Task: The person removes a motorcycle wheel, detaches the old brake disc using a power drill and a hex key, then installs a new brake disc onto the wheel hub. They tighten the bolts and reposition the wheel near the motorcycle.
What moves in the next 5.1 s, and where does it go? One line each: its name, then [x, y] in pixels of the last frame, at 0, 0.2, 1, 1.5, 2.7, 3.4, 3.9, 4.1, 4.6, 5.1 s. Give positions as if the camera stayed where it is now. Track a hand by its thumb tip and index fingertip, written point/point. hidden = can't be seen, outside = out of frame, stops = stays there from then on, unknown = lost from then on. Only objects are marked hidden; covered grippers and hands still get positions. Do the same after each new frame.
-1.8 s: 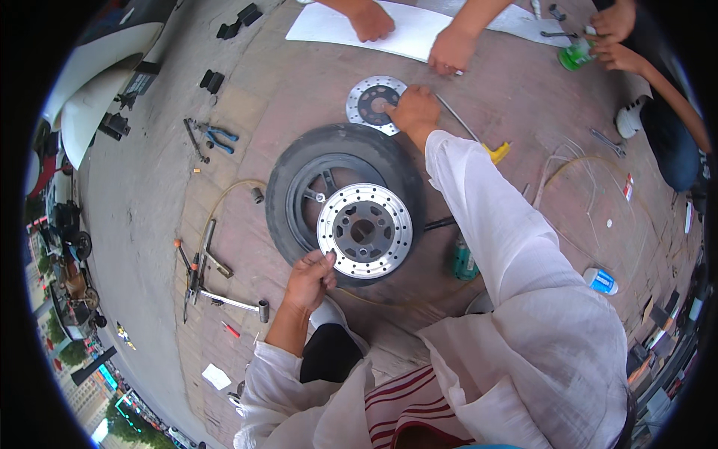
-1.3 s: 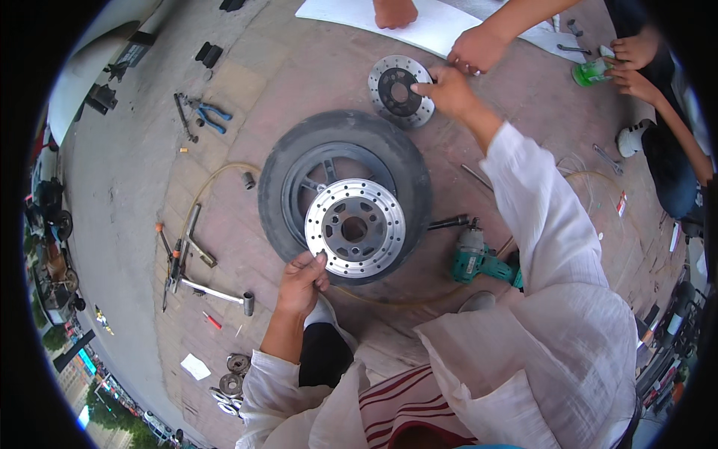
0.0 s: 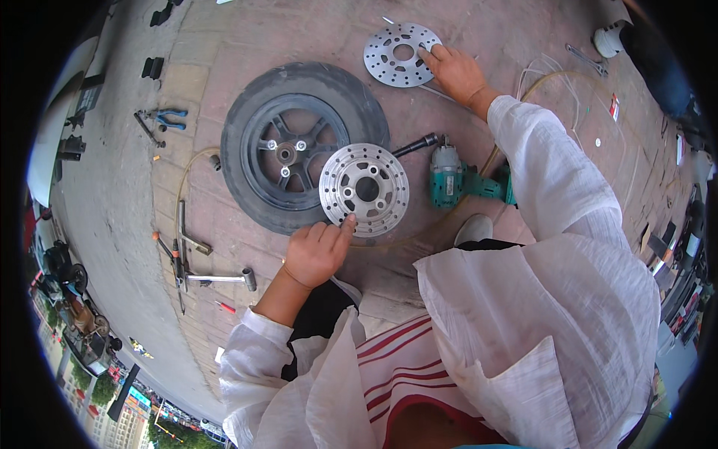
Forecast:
worn steel brake disc: [365, 190] [368, 191] [389, 235] stops
shiny brake disc with dark center: [403, 54] [404, 52] [314, 131] [284, 155] [288, 153] stops
left hand: [339, 238]/[354, 216] [344, 236]/[353, 218] [355, 247]/[346, 249] [264, 170]/[266, 184] [269, 170]/[273, 182] [272, 174]/[273, 187] [269, 170]/[273, 183] stops
right hand: [437, 68]/[423, 51] [437, 66]/[423, 49] [341, 105]/[346, 116] [299, 129]/[314, 128] [310, 126]/[321, 120] [311, 127]/[322, 118] [316, 132]/[332, 127] stops

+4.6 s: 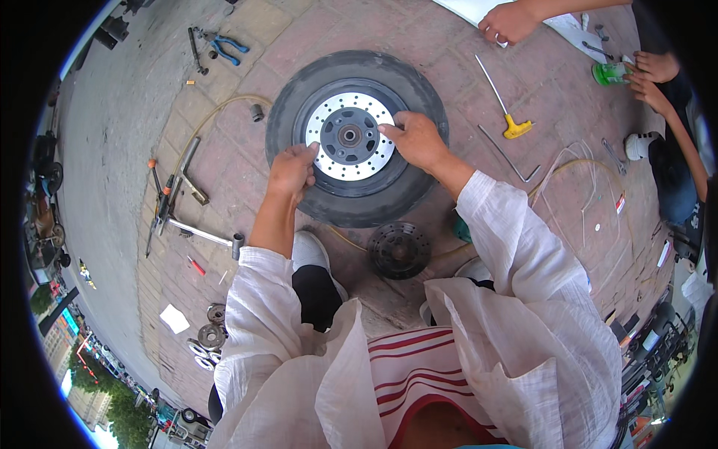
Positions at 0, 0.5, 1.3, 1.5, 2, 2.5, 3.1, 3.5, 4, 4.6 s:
small dark bolt: hidden hidden hidden [416, 120] [392, 119] [376, 137] [376, 138] [375, 136] [366, 142] [372, 137]
left hand: [316, 142]/[314, 155] [316, 142]/[315, 155] [272, 155]/[272, 166] [241, 166]/[248, 178] [300, 133]/[303, 147] [318, 141]/[317, 151] [326, 145]/[326, 154] stops
right hand: [381, 128]/[393, 132] [381, 128]/[393, 131] [430, 114]/[428, 110] [428, 120]/[418, 112] [396, 126]/[393, 118] [380, 143]/[379, 132] [378, 142]/[385, 134] [381, 144]/[383, 134] [368, 144]/[379, 136] [382, 146]/[376, 132]

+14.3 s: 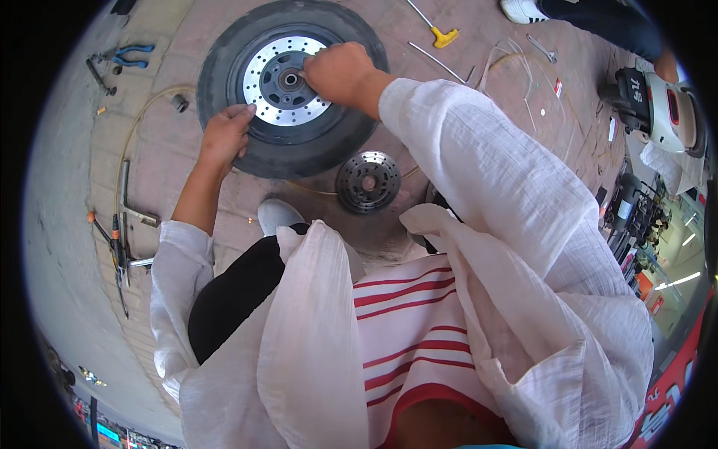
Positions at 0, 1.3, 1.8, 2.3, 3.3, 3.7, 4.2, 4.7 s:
shiny brake disc with dark center: [288, 80] [290, 79] [299, 68] [299, 68] [296, 85] [334, 59] [352, 66] [351, 75]
motorcycle wheel with tire: [292, 88] [292, 88] [292, 88] [292, 88] [290, 85] [292, 72] [300, 70] [303, 72]
left hand: [254, 106]/[255, 113] [252, 106]/[255, 112] [208, 86]/[229, 80] [196, 88]/[207, 89] [206, 99]/[212, 115] [241, 68]/[205, 91] [263, 57]/[215, 84] [256, 59]/[214, 88]
right hand: [311, 81]/[320, 71] [320, 82]/[325, 79] [229, 115]/[219, 94] [252, 59]/[258, 42] [320, 45]/[322, 40] [322, 6]/[328, 17] [317, 41]/[330, 28] [313, 38]/[322, 26]

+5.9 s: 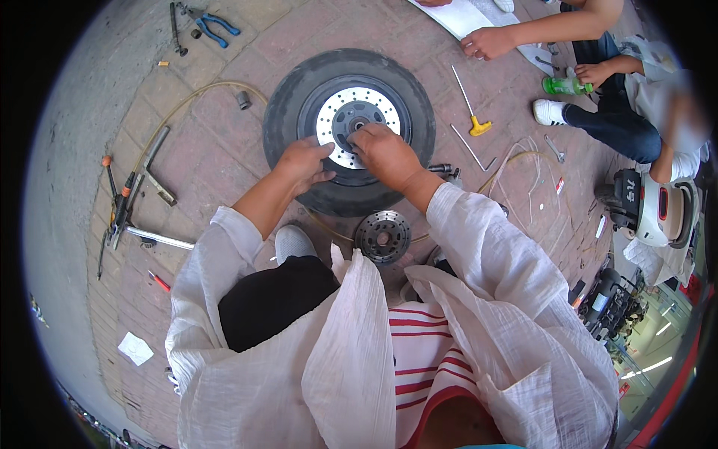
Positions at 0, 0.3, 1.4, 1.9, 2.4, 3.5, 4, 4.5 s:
small dark bolt: hidden hidden hidden hidden hidden hidden [283, 137] [332, 142]
left hand: [334, 142]/[335, 143] [332, 144]/[333, 144] [323, 135]/[332, 149] [321, 136]/[331, 149] [316, 138]/[328, 150] [311, 136]/[324, 148] [290, 119]/[298, 114] [324, 131]/[327, 136]
right hand: [361, 151]/[354, 141] [355, 150]/[356, 140] [346, 148]/[362, 142] [345, 151]/[363, 142] [343, 152]/[364, 144] [343, 152]/[363, 150] [341, 152]/[358, 143] [337, 151]/[342, 132]

